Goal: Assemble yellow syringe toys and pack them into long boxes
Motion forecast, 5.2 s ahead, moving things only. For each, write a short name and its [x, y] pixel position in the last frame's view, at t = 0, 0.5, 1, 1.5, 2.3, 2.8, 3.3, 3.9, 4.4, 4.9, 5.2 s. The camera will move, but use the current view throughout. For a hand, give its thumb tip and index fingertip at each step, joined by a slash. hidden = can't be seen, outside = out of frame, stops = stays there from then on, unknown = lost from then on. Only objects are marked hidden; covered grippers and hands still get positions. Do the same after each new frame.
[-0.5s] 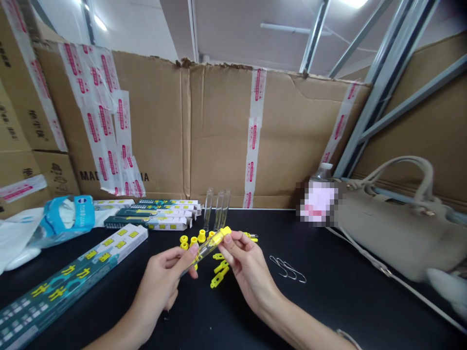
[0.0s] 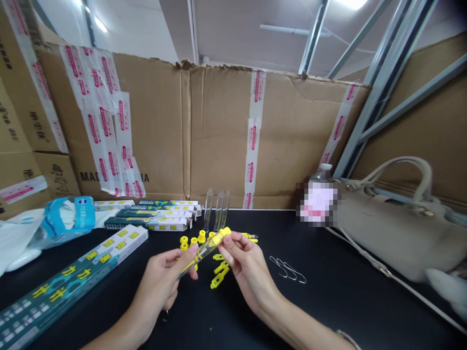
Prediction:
clear syringe toy with yellow caps: [193, 262] [194, 263] [189, 265] [179, 262] [179, 271] [180, 273] [180, 273] [180, 270] [180, 275] stops
metal loop handle: hidden hidden hidden [249, 272] [253, 269] [255, 266] [258, 261] [236, 241] [214, 262] [217, 262] [212, 268]
left hand: [203, 247]/[192, 273] [203, 245]/[192, 275] [204, 255]/[202, 254] [195, 254]/[194, 255] [199, 261]/[200, 259] [199, 264]/[201, 262] [197, 267]/[200, 259] [196, 263]/[202, 256] [198, 265]/[203, 262] [200, 265]/[206, 262] [198, 267]/[203, 265]
right hand: [224, 236]/[228, 235] [224, 236]/[228, 235] [214, 242]/[214, 237] [262, 259]/[262, 254] [253, 255]/[253, 260] [254, 249]/[251, 255] [261, 244]/[254, 256] [239, 231]/[236, 238] [220, 254]/[210, 251] [218, 247]/[212, 255] [221, 256]/[208, 252]

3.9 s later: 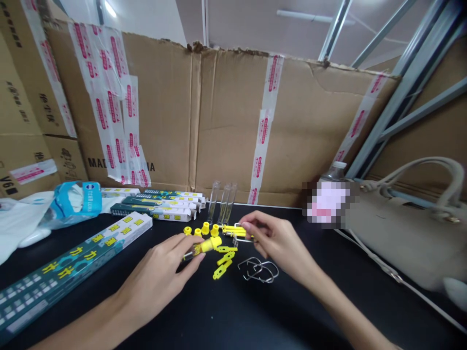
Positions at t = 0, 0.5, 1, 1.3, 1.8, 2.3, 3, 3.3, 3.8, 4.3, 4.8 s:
clear syringe toy with yellow caps: [184, 258] [183, 262] [182, 263] [181, 263] [179, 262] [178, 260] [177, 278] [175, 278] [177, 276] [173, 269] [173, 290]
metal loop handle: [242, 233] [218, 253] [222, 253] [216, 258] [216, 259] [216, 261] [214, 264] [214, 265] [217, 264] hidden hidden
left hand: [200, 252]/[206, 246] [201, 255]/[207, 252] [203, 254]/[210, 252] [202, 256]/[207, 255] [205, 257]/[206, 253] [205, 256]/[200, 254] [208, 269]/[200, 276] [208, 272]/[203, 278] [207, 268]/[205, 265] [213, 260]/[200, 267] [206, 287]/[212, 283]
right hand: [245, 223]/[241, 230] [224, 245]/[214, 242] [223, 237]/[216, 246] [225, 247]/[212, 242] [235, 253]/[214, 242] [231, 254]/[215, 240] [227, 258]/[214, 268] [226, 256]/[218, 274] [230, 255]/[218, 266] [224, 256]/[216, 266] [226, 268]/[217, 280]

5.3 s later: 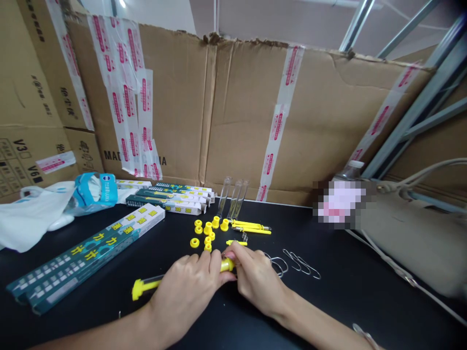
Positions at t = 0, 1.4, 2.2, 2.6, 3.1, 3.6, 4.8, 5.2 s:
clear syringe toy with yellow caps: [185, 277] [182, 275] [183, 263] [182, 253] [184, 257] [206, 238] [266, 211] [268, 210]
metal loop handle: hidden hidden [230, 251] [225, 249] [225, 240] [225, 233] [286, 207] [289, 206]
left hand: [223, 273]/[213, 268] [228, 262]/[215, 264] [233, 262]/[214, 252] [219, 247]/[214, 241] [210, 245]/[212, 249] [199, 239]/[198, 233] [180, 211]/[185, 190] [185, 200]/[186, 191]
right hand: [237, 256]/[228, 264] [238, 263]/[219, 257] [238, 245]/[226, 246] [223, 257]/[219, 241] [227, 254]/[216, 248] [237, 231]/[232, 230] [264, 211]/[260, 197] [269, 212]/[264, 191]

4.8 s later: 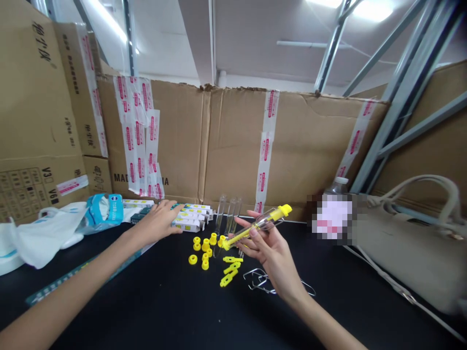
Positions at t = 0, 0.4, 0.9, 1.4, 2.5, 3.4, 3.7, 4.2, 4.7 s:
clear syringe toy with yellow caps: [254, 227] [256, 226] [280, 216] [284, 166] [267, 148] [265, 157] [258, 167] [256, 189] [228, 222]
metal loop handle: [270, 223] [273, 222] [297, 209] [313, 160] [289, 141] [289, 149] [281, 159] [278, 180] [245, 219]
long teal and white box: [166, 214] [168, 212] [181, 219] [193, 234] [195, 235] [188, 235] [189, 236] stops
left hand: [180, 228]/[185, 208] [185, 217]/[186, 208] [193, 212]/[215, 197] [209, 231]/[222, 209] [215, 219]/[217, 185] [210, 217]/[209, 190] [210, 220]/[211, 193] [211, 225]/[218, 203] [209, 231]/[220, 212]
right hand: [251, 227]/[250, 214] [255, 227]/[253, 209] [277, 216]/[269, 197] [284, 165]/[276, 151] [263, 146]/[261, 137] [255, 159]/[255, 150] [248, 174]/[247, 161] [256, 188]/[254, 179] [245, 214]/[232, 208]

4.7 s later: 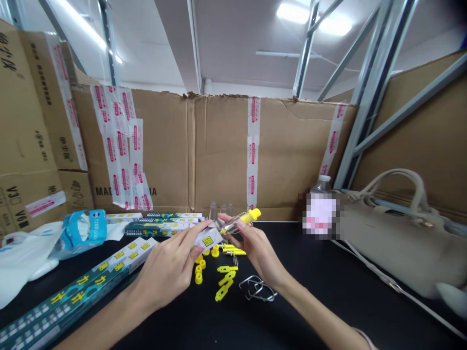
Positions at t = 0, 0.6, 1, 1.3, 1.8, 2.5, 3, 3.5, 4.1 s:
clear syringe toy with yellow caps: [219, 232] [205, 245] [195, 251] hidden hidden hidden hidden hidden hidden
long teal and white box: [180, 256] [176, 263] [170, 265] [172, 266] [170, 264] [167, 268] [161, 275] [150, 274] [109, 285]
left hand: [200, 244]/[211, 222] [196, 249]/[211, 223] [191, 248]/[210, 227] [188, 254]/[213, 230] [186, 259]/[218, 233] [194, 255]/[210, 236] [196, 256]/[207, 241] [189, 243]/[186, 231] [151, 253]/[153, 240]
right hand: [236, 223]/[223, 217] [234, 237]/[227, 217] [228, 242]/[220, 235] [222, 245]/[216, 244] [225, 241]/[223, 230] [225, 242]/[221, 240] [225, 248]/[214, 246] [225, 249]/[216, 226] [239, 233]/[238, 224]

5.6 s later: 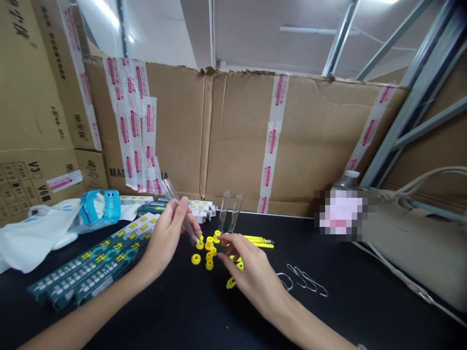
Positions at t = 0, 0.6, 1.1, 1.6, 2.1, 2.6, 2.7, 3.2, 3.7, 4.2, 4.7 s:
clear plastic tube: [181, 210] [188, 235] [193, 240] [192, 226] [225, 240] [259, 212] [256, 214] stops
yellow plunger rod: [254, 238] [254, 238] [254, 238] [254, 238] [254, 238] [254, 238] [254, 238] [252, 236] [256, 232] [231, 247] [221, 247]
yellow ring cap: [196, 259] [196, 259] [196, 259] [196, 259] [196, 259] [196, 259] [196, 259] [196, 259] [196, 261] [212, 256] [217, 252]
left hand: [192, 200]/[192, 215] [196, 219]/[200, 226] [201, 223]/[204, 231] [200, 220]/[198, 217] [221, 257]/[218, 229] [210, 236]/[209, 240] [210, 233]/[208, 239] [207, 230]/[206, 236] [199, 265]/[195, 258] [220, 262]/[223, 255] [224, 256]/[222, 253]
right hand: [221, 254]/[216, 241] [237, 284]/[230, 281] [266, 244]/[261, 245] [269, 240]/[261, 242] [225, 260]/[226, 253] [252, 223]/[253, 216] [249, 226]/[249, 218] [260, 245]/[258, 241] [258, 234]/[258, 237] [234, 244]/[230, 242] [228, 252]/[222, 244]

